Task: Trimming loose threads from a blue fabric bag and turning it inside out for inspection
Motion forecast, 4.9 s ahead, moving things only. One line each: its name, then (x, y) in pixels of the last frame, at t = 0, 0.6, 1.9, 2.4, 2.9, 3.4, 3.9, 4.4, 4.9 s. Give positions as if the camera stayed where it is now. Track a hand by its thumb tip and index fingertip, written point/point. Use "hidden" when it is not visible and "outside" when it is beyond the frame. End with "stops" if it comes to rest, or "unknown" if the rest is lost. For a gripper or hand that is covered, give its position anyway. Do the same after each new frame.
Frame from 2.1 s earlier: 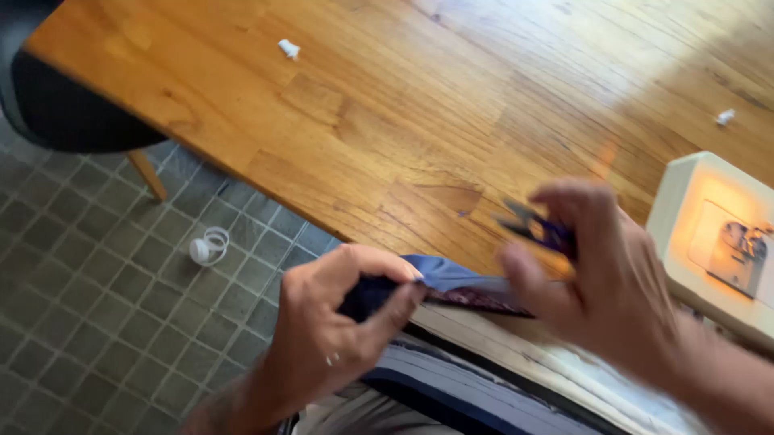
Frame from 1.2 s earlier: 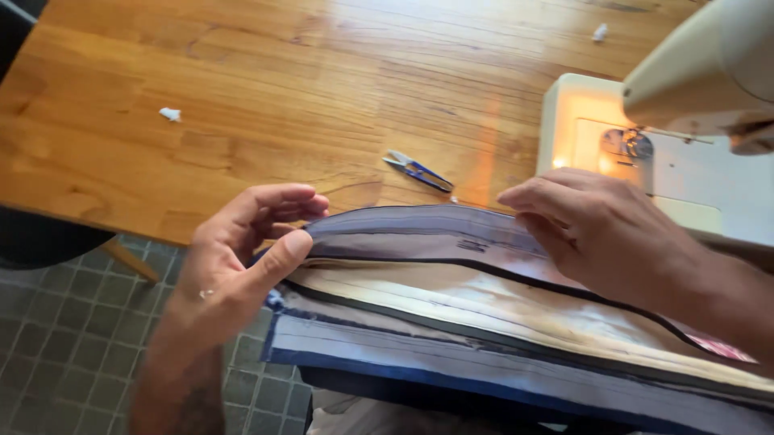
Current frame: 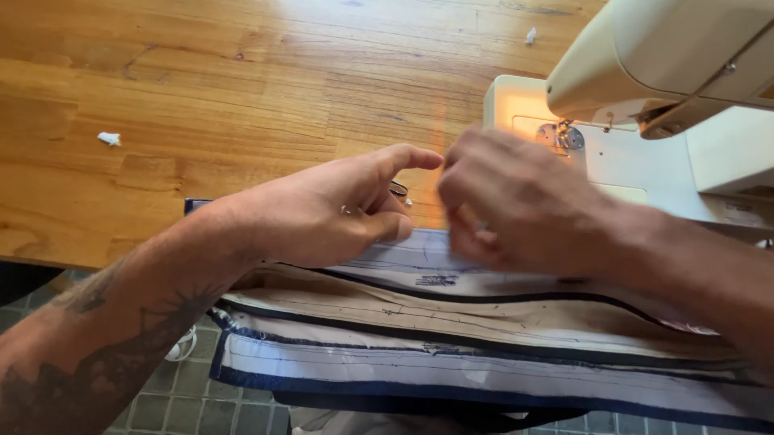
blue fabric bag: (484, 314) (465, 318) (477, 324) (476, 322) (481, 322) (481, 327) (514, 354) (519, 354) (514, 360)
blue thread snips: (397, 187) (397, 187) (397, 187) (397, 187) (397, 187) (397, 187) (397, 187) (435, 137) (563, 308)
left hand: (410, 224)/(444, 168) (398, 238)/(413, 186) (411, 266)/(427, 201) (398, 249)/(411, 208) (399, 249)/(416, 205) (413, 280)/(434, 279) (476, 333)/(471, 312) (481, 289)/(463, 313) (485, 296)/(480, 316)
right hand: (454, 202)/(454, 206) (416, 269)/(420, 265) (445, 258)/(445, 257) (536, 193)/(440, 124) (486, 264)/(497, 260) (508, 256)/(512, 256) (400, 197)/(403, 176) (486, 195)/(432, 142) (571, 349)/(549, 295)

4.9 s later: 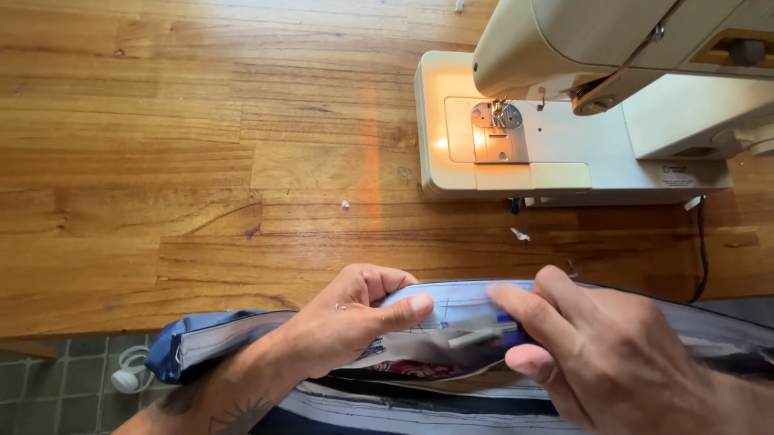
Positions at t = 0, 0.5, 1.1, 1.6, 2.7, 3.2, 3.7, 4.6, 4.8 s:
blue fabric bag: (466, 369) (450, 369) (448, 369) (423, 354) (367, 298) (400, 302) (392, 280) (392, 280) (399, 279)
blue thread snips: (498, 332) (479, 321) (470, 318) (659, 258) outside outside outside outside outside
left hand: (430, 302)/(429, 322) (421, 295)/(412, 323) (421, 287)/(401, 320) (405, 279)/(419, 298) (527, 320)/(516, 318) (521, 308)/(494, 299) unknown
right hand: (517, 359)/(494, 297) (470, 349)/(506, 338) (461, 337)/(510, 344) (566, 305)/(653, 262) outside (725, 429)/outside outside outside outside

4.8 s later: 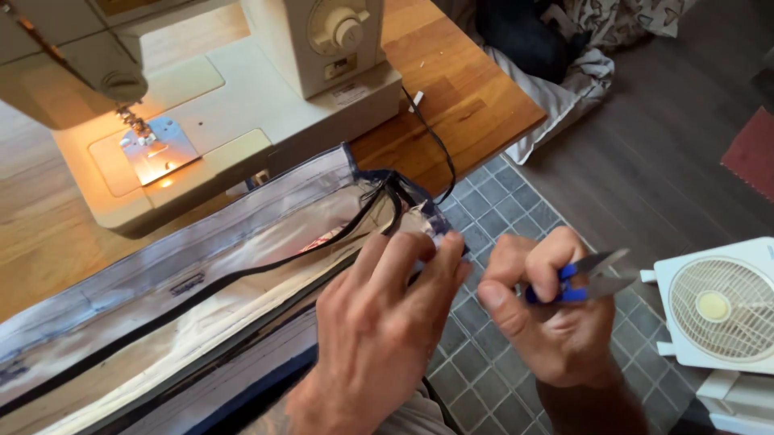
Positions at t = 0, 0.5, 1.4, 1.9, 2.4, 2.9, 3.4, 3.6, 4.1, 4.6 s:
blue fabric bag: (218, 320) (216, 313) (247, 314) (244, 305) (246, 302) (245, 298) (239, 296) (235, 296) (228, 287) (223, 294)
blue thread snips: (578, 280) (508, 239) (529, 341) (502, 318) (485, 307) (489, 306) (492, 312) (492, 308) (531, 305) (491, 276)
left hand: (471, 260)/(456, 243) (401, 237)/(417, 263) (461, 308)/(460, 298) (444, 314)/(446, 305) (447, 301)/(445, 326) (457, 298)/(448, 324) (456, 301)/(454, 312) (458, 299)/(454, 311) (429, 305)/(421, 300) (420, 262)/(416, 261)
right hand: (489, 286)/(543, 292) (433, 254)/(488, 250) (540, 337)/(511, 360) (489, 323)/(508, 311) (467, 317)/(491, 296) (475, 319)/(493, 292) (475, 324)/(499, 295) (479, 320)/(500, 298) (502, 313)/(523, 285) (476, 290)/(479, 242)

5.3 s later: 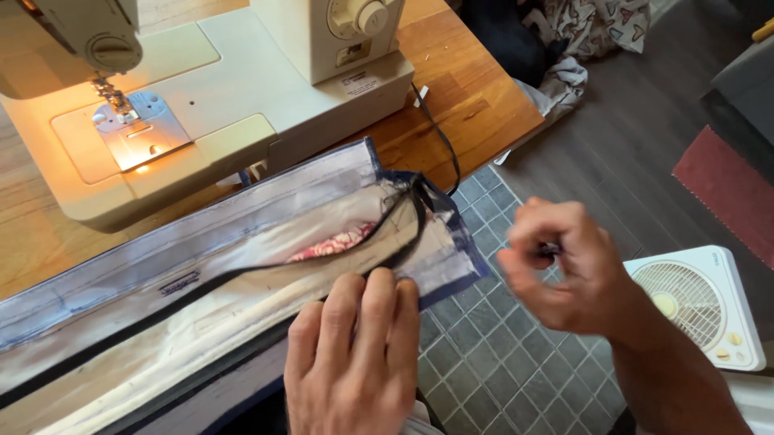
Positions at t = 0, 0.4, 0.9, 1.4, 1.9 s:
blue fabric bag: (224, 308) (250, 333) (264, 335) (272, 336) (312, 298)
blue thread snips: (547, 250) (556, 296) (563, 315) (560, 312) (551, 206)
left hand: (421, 303)/(410, 287) (443, 370)/(432, 344) (478, 395)/(474, 385) (503, 402)/(475, 396) (333, 254)/(354, 245)
right hand: (503, 255)/(508, 232) (520, 286)/(482, 277) (516, 301)/(483, 300) (496, 298)/(484, 320) (493, 222)/(454, 172)

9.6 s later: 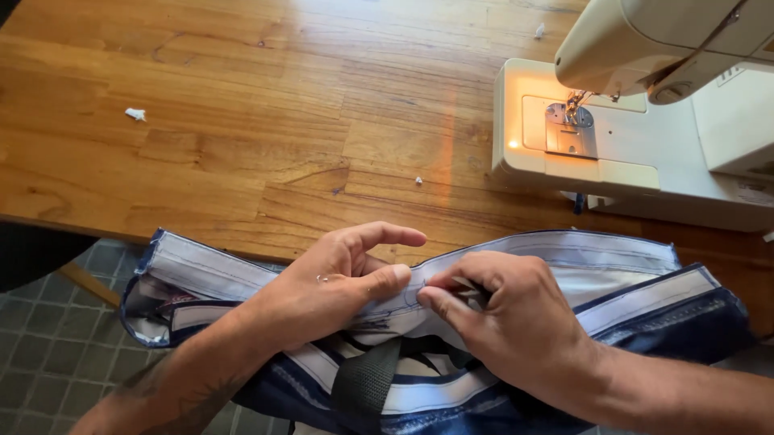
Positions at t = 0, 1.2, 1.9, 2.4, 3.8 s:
blue thread snips: (474, 291) (477, 99) (608, 312) (472, 332) (529, 417)
left hand: (411, 274)/(430, 248) (388, 255)/(399, 238) (388, 261)/(403, 247) (391, 264)/(405, 245) (407, 326)/(410, 314)
right hand: (422, 294)/(430, 291) (489, 93)/(464, 56) (596, 312)/(562, 294) (432, 301)/(422, 295) (482, 385)/(484, 347)

